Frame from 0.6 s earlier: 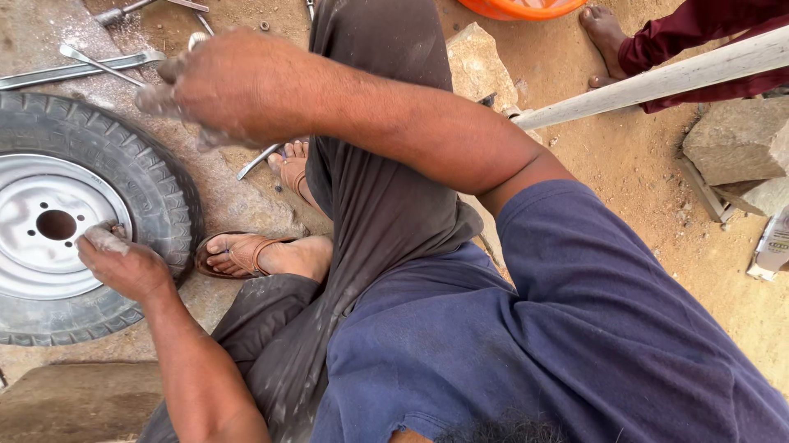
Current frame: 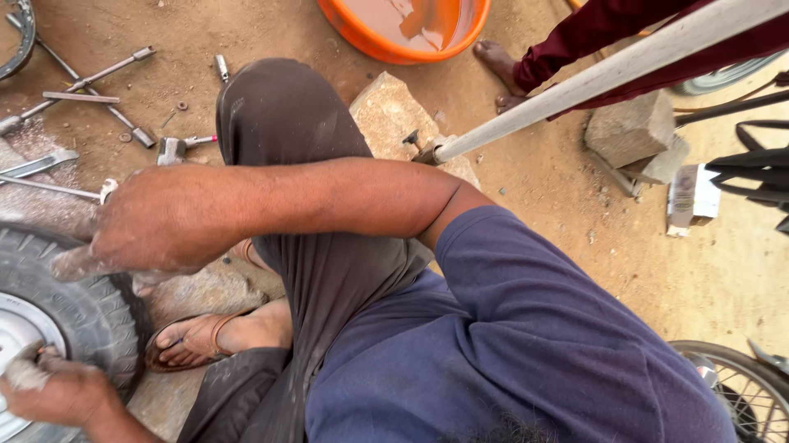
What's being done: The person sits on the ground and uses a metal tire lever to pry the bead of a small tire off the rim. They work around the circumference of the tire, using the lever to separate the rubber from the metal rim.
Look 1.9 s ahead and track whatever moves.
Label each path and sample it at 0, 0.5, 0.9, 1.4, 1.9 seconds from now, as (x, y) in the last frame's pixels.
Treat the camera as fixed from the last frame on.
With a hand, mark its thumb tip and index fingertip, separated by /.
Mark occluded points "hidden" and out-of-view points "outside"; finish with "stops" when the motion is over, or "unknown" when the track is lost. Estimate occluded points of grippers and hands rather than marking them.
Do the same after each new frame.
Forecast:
left hand: (31, 361)/(43, 352) (29, 374)/(16, 367) outside outside outside
right hand: (142, 269)/(110, 255) (113, 254)/(40, 250) outside (406, 158)/(414, 145) unknown

